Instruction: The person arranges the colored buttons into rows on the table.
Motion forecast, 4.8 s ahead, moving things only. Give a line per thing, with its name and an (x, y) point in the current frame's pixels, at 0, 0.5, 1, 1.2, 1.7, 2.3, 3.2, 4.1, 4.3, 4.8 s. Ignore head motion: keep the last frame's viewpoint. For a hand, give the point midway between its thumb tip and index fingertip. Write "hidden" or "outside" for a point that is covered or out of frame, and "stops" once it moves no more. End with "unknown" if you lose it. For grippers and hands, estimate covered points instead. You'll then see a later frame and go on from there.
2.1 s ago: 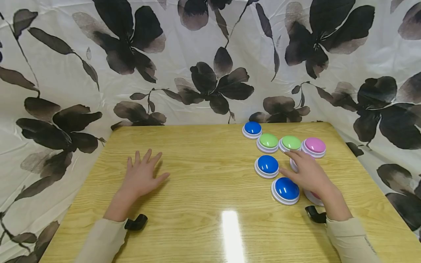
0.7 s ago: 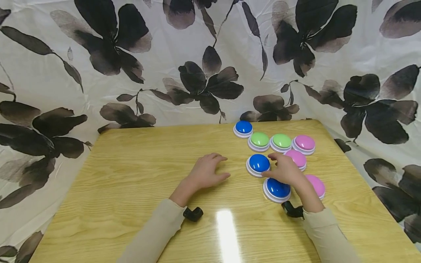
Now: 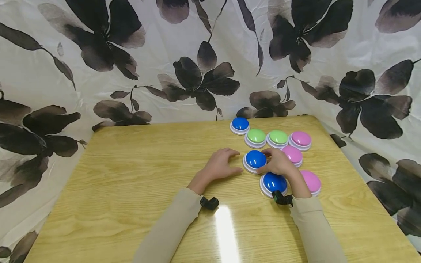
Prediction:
blue button with white base: (255, 161) (254, 161) (249, 161) (247, 161) (237, 159) (217, 154) (218, 143) stops
left hand: (235, 161) (240, 160) (236, 161) (236, 161) (226, 160) (207, 154) (208, 143) (208, 143) (208, 143) (203, 139)
right hand: (252, 160) (252, 161) (245, 162) (244, 161) (234, 159) (214, 154) (215, 143) (215, 144) (215, 143) (220, 139)

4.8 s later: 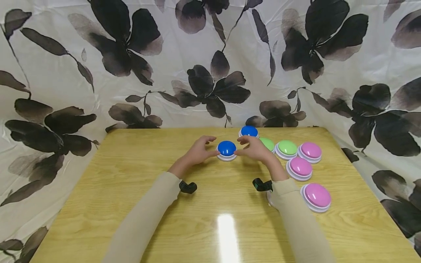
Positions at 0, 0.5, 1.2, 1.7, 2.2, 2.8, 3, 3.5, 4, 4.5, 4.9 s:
blue button with white base: (284, 193) (284, 193) (284, 193) (284, 193) (285, 195) (287, 195) (286, 195) (274, 195) (254, 193) (246, 190) (246, 190)
left hand: (212, 144) (223, 155) (245, 177) (260, 186) (272, 191) (275, 193) (274, 193) (264, 193) (247, 190) (237, 187) (235, 189)
right hand: (229, 146) (238, 149) (254, 156) (269, 158) (271, 159) (272, 159) (270, 159) (263, 159) (250, 164) (247, 175) (243, 188)

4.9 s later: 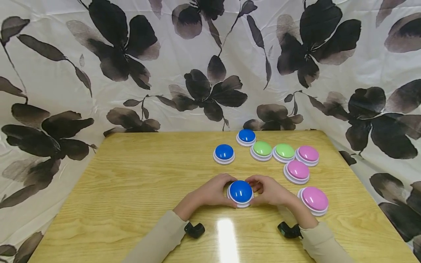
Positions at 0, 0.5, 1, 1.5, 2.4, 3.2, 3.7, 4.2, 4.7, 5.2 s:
blue button with white base: (241, 193) (240, 193) (224, 172) (208, 152) (198, 150) (201, 153) stops
left hand: (232, 192) (232, 192) (216, 170) (199, 151) (191, 150) (193, 152) stops
right hand: (240, 191) (238, 191) (221, 171) (205, 151) (196, 150) (198, 152) (198, 152) (199, 153) (199, 153) (206, 144)

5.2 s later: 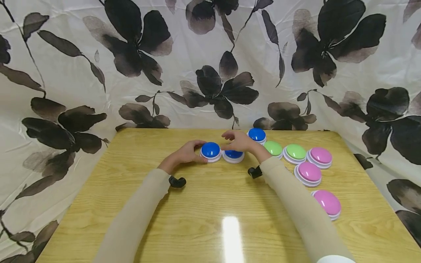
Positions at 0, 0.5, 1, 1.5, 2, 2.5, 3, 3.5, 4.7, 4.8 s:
green button with white base: (272, 150) (272, 150) (272, 150) (272, 150) (272, 150) (271, 150) (270, 153) (267, 154) (262, 160) (261, 162)
left hand: (202, 151) (199, 152) (196, 154) (190, 169) (191, 178) (197, 179) (198, 181) (198, 181) (204, 178) (207, 178)
right hand: (215, 142) (246, 138) (264, 141) (270, 146) (267, 147) (267, 149) (265, 152) (262, 154) (255, 159) (255, 161)

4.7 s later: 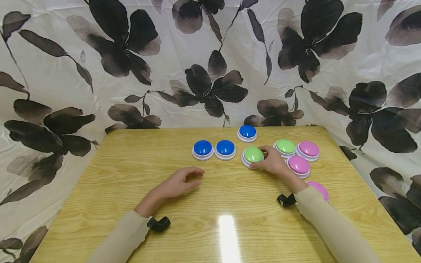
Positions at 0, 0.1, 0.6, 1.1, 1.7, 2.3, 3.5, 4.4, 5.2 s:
green button with white base: (253, 156) (252, 158) (247, 166) (246, 168) (246, 169) (245, 169) (246, 169) (227, 164) (191, 144)
left hand: (197, 176) (200, 175) (212, 171) (225, 168) (235, 168) (235, 167) (236, 169) (217, 165) (183, 146)
right hand: (247, 156) (246, 158) (242, 166) (242, 168) (244, 168) (244, 167) (243, 169) (224, 164) (191, 144)

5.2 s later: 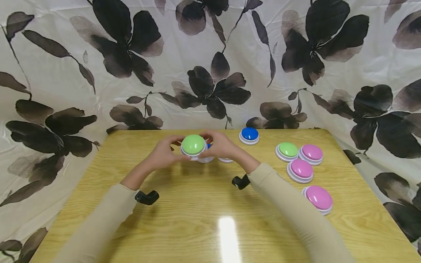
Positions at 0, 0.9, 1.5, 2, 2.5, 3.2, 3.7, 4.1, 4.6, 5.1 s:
green button with white base: (193, 146) (174, 139) (176, 142) (178, 146) (182, 149) stops
left hand: (185, 148) (168, 140) (169, 144) (170, 148) (174, 150) (174, 150) (174, 151) (174, 152) (174, 151) (166, 143)
right hand: (193, 146) (174, 139) (176, 142) (177, 146) (181, 148) (181, 149) (180, 150) (180, 150) (181, 146) (210, 134)

